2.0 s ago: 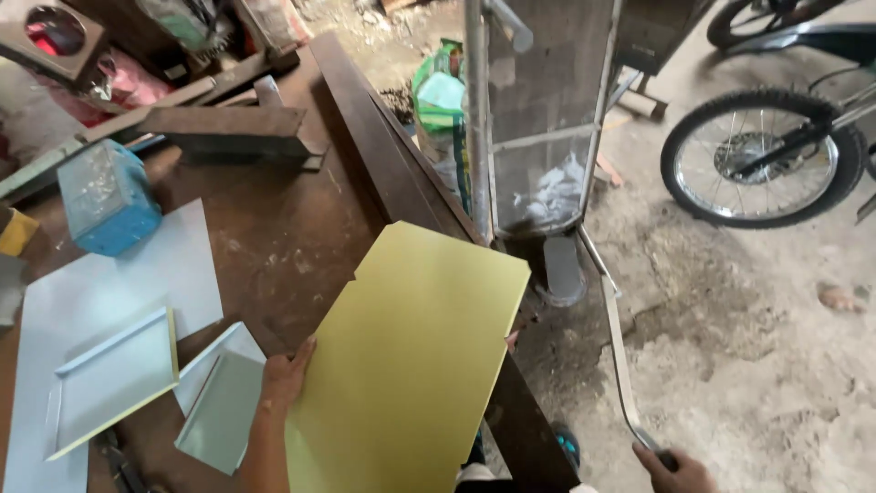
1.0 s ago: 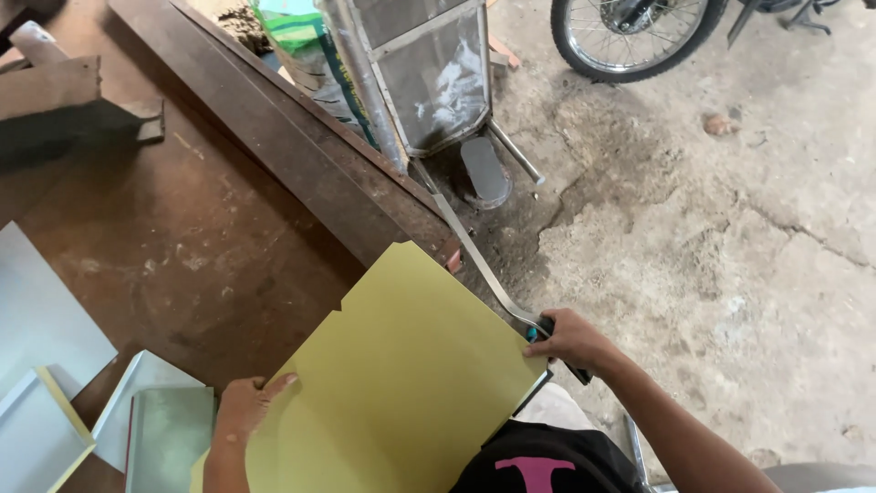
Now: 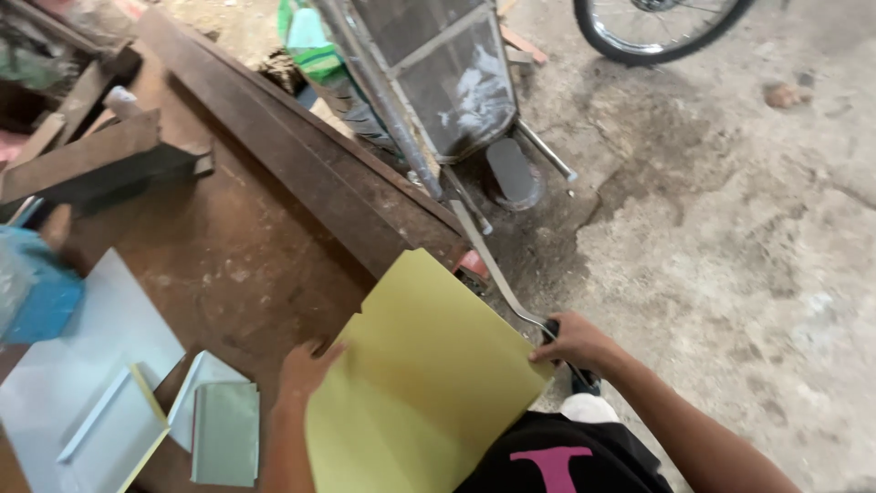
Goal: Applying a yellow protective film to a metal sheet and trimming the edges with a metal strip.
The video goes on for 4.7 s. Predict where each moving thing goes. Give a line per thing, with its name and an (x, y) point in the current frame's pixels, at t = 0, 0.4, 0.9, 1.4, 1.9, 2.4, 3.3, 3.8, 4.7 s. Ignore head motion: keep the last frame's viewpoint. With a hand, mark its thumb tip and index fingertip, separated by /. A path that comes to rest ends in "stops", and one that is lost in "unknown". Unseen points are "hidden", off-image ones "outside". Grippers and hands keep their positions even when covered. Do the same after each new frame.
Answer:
yellow notched metal sheet: (415, 377) (405, 386) (410, 379) (410, 384) (419, 384) (415, 381) (413, 384) (409, 384) (399, 368)
bent metal strip with black handle: (509, 294) (513, 292) (517, 295) (510, 301) (507, 302) (510, 299) (515, 298) (518, 295) (492, 283)
left hand: (345, 345)/(315, 341) (405, 269)/(378, 298) (407, 267)/(376, 291) (406, 272)/(375, 293) (406, 274)/(376, 299) (406, 271)/(376, 294) (411, 268)/(380, 292) (429, 283)/(407, 273) (486, 354)/(420, 281)
right hand: (532, 358)/(547, 348) (530, 359)/(546, 354) (532, 356)/(548, 352) (531, 360)/(546, 354) (530, 366)/(544, 356) (530, 362)/(542, 354) (534, 358)/(547, 352) (533, 356)/(550, 351) (535, 351)/(556, 371)

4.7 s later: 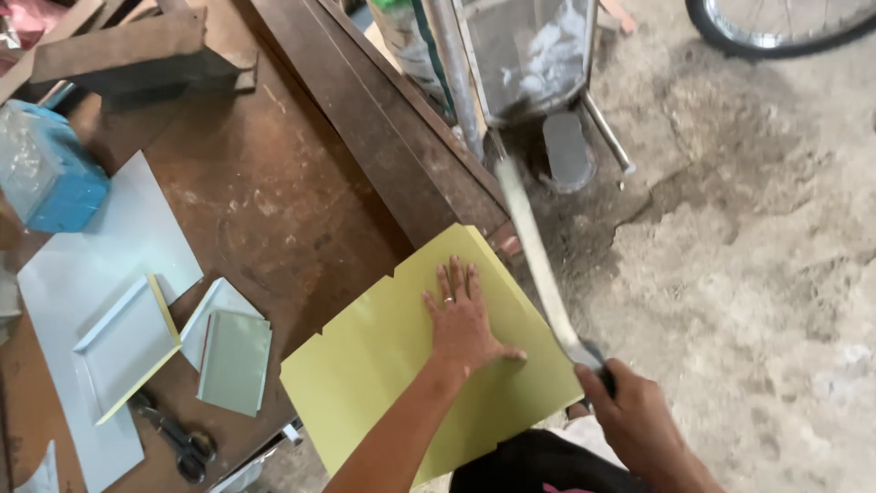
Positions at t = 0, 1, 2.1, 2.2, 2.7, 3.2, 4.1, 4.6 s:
yellow notched metal sheet: (427, 356) (434, 362) (418, 377) (419, 382) (445, 367) (579, 299) (599, 289) (568, 296)
bent metal strip with black handle: (547, 288) (600, 383) (534, 320) (528, 304) (569, 298) (803, 224) (808, 182) (710, 177)
left hand: (523, 363)/(467, 266) (524, 367)/(479, 279) (545, 392)/(481, 286) (545, 395)/(481, 291) (365, 432)/(333, 450) (435, 375)/(436, 371) (473, 372)/(470, 374) (449, 364)/(460, 377)
right hand: (581, 378)/(598, 401) (655, 473)/(674, 467) (575, 358)/(596, 377) (556, 372)/(586, 376) (583, 367)/(613, 368) (760, 280)/(791, 299) (797, 258)/(815, 279) (737, 245)/(752, 244)

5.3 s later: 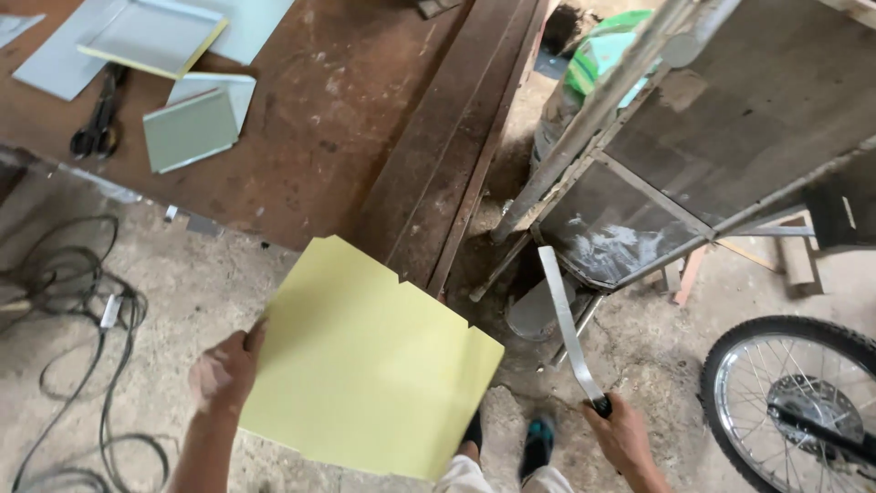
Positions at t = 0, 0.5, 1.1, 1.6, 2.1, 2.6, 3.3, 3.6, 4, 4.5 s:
yellow notched metal sheet: (370, 363) (361, 354) (327, 349) (303, 331) (312, 329) (324, 341) (323, 398) (341, 434) (344, 426) (389, 429)
bent metal strip with black handle: (569, 333) (534, 268) (327, 193) (322, 171) (291, 157) (288, 158) (284, 200) (305, 228) stops
left hand: (265, 329)/(249, 349) (269, 313)/(249, 333) (263, 306)/(244, 328) (254, 314)/(231, 342) (258, 323)/(233, 354) (267, 328)/(242, 363) (273, 366)/(243, 392) (278, 383)/(202, 446) (267, 465)/(260, 476) (277, 443)/(280, 446)
right hand: (582, 406)/(598, 413) (570, 334)/(584, 334) (396, 232)/(413, 221) (368, 170)/(385, 153) (352, 165)/(376, 152) (352, 165)/(377, 152) (340, 205)/(344, 179) (325, 333)/(321, 318) (347, 346)/(348, 334) (397, 296)/(404, 288)

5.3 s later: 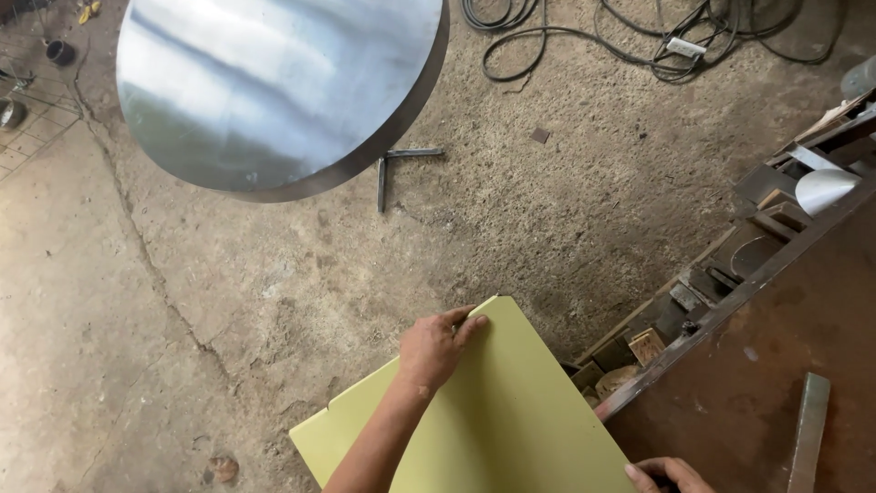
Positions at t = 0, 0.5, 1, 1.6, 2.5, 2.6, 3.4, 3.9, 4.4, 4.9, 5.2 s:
yellow notched metal sheet: (465, 425) (458, 426) (402, 372) (408, 360) (412, 378) (418, 388) (452, 408) (452, 401) (453, 391) stops
bent metal strip with black handle: (808, 441) (808, 441) (808, 441) (808, 441) (808, 441) (808, 441) (738, 411) (537, 303) (567, 277) (598, 390) (630, 393)
left hand: (483, 318)/(472, 307) (472, 315)/(459, 307) (358, 253)/(344, 253) (358, 233)/(344, 234) (387, 252)/(372, 240) (409, 267)/(396, 246) (547, 403)/(472, 300) (551, 397)/(471, 297) (550, 391)/(472, 293) (546, 385)/(468, 286) (548, 385)/(468, 286)
right hand: (633, 461)/(645, 468) (625, 458)/(633, 465) (513, 333)/(516, 318) (505, 312)/(506, 310) (521, 337)/(524, 332) (529, 352)/(532, 348) outside/(738, 492) (588, 405)/(602, 397) (611, 396)/(619, 401) (644, 447)/(658, 461) (684, 488)/outside

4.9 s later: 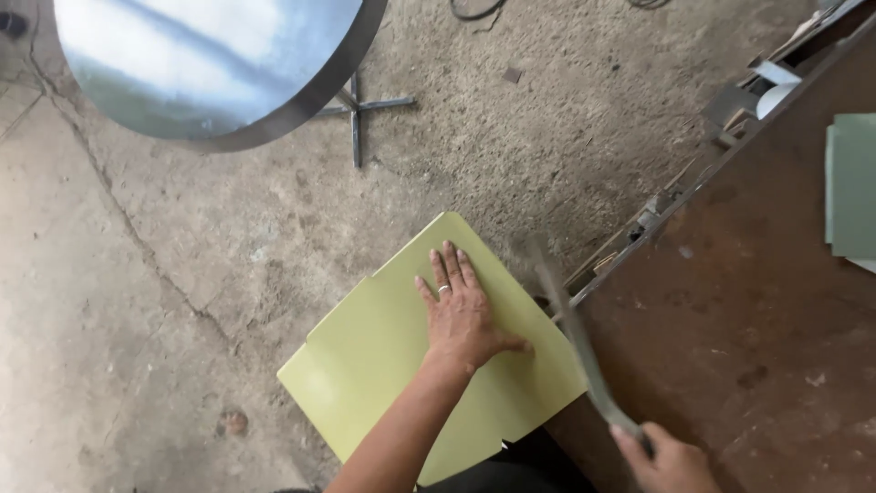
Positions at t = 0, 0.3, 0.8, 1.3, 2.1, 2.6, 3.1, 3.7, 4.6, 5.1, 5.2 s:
yellow notched metal sheet: (431, 353) (437, 350) (436, 358) (460, 375) (402, 375) (333, 389) (386, 324) (624, 29) outside outside outside
bent metal strip with black handle: (586, 363) (626, 368) (592, 369) (576, 320) (522, 233) (513, 186) (670, 173) outside outside outside outside
left hand: (530, 355)/(456, 249) (532, 355)/(455, 249) (534, 352)/(457, 244) (565, 379)/(493, 263) (293, 302)/(306, 329) (192, 397)/(215, 386) unknown
right hand: (630, 422)/(644, 437) (671, 465)/(696, 473) (639, 433)/(658, 460) (609, 376)/(631, 395) (554, 287)/(586, 295) (539, 220)/(578, 238) (669, 282)/(678, 319) (759, 461)/(740, 485) (711, 358)/(672, 366) (726, 376)/(682, 368) (728, 400)/(680, 389)

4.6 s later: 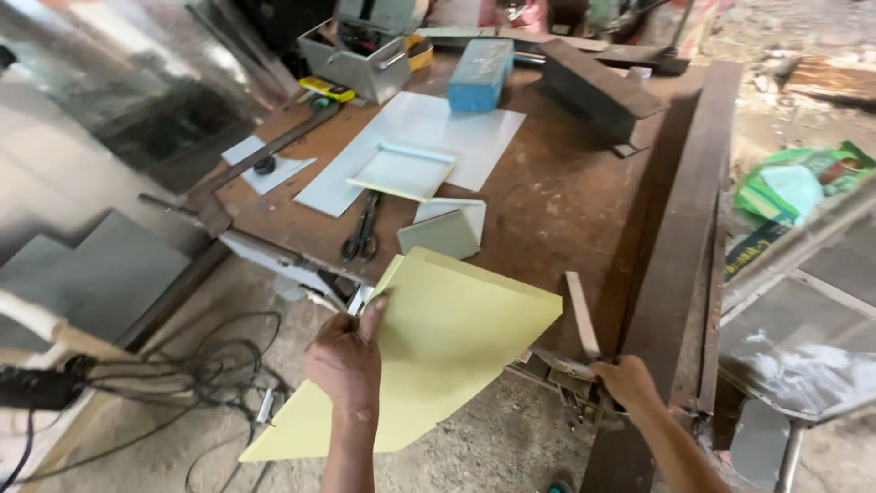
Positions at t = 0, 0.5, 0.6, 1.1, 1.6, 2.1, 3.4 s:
yellow notched metal sheet: (418, 353) (467, 268) (476, 268) (609, 307) (603, 365) (602, 351) (609, 328)
bent metal strip with black handle: (584, 329) (600, 304) (629, 314) (715, 373) (732, 400) (728, 392) (705, 423)
left hand: (381, 301)/(358, 336) (378, 191)/(365, 248) (386, 163)/(380, 222) (561, 185)/(545, 221) (571, 263)/(554, 269) (661, 435)/(679, 343) (673, 361)/(701, 285)
right hand: (597, 369)/(614, 390) (606, 363)/(611, 383) (623, 367)/(628, 388) (667, 444)/(679, 456) (685, 451)/(698, 462) (680, 442)/(684, 455) (664, 465)/(673, 477)

